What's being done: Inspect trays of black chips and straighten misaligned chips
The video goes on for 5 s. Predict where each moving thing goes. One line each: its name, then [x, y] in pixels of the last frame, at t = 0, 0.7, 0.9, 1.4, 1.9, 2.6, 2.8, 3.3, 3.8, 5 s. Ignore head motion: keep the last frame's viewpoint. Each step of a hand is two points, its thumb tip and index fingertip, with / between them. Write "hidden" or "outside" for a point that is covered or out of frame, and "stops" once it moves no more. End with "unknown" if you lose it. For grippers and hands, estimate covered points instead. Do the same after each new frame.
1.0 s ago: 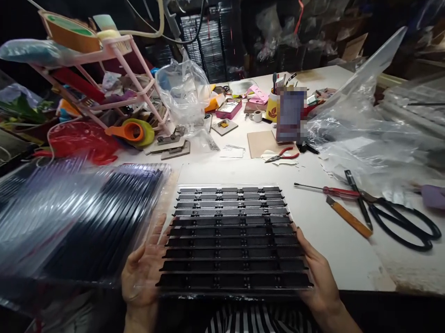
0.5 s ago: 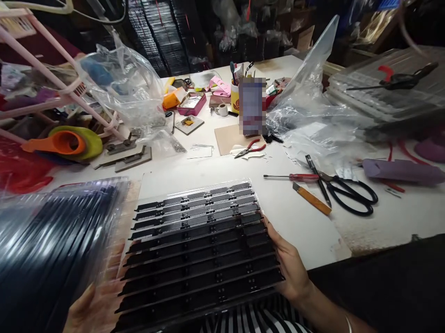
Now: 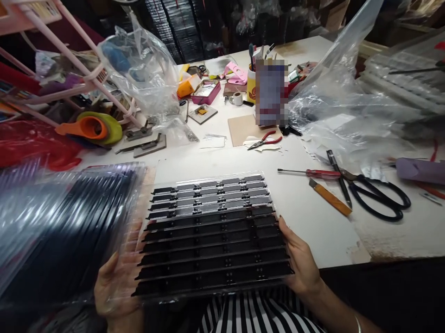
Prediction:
clear plastic tray of black chips: [206, 231] [211, 232] [210, 235] [209, 228] [209, 225] [207, 219] [204, 219] [208, 217] stops
left hand: [117, 257]/[140, 222] [119, 250]/[140, 222] [121, 250]/[141, 222] [99, 256]/[145, 223] [132, 257]/[143, 220] [133, 260]/[141, 226] [132, 260]/[129, 229] [132, 257]/[135, 228] [136, 258]/[141, 226] [139, 257]/[145, 228]
right hand: [276, 217]/[264, 214] [273, 220]/[265, 220] [277, 218]/[265, 218] [281, 217]/[268, 209] [272, 219]/[264, 213] [276, 219]/[264, 211] [276, 219]/[262, 212] [280, 223]/[269, 213] [280, 218]/[265, 209] [282, 227]/[272, 214]

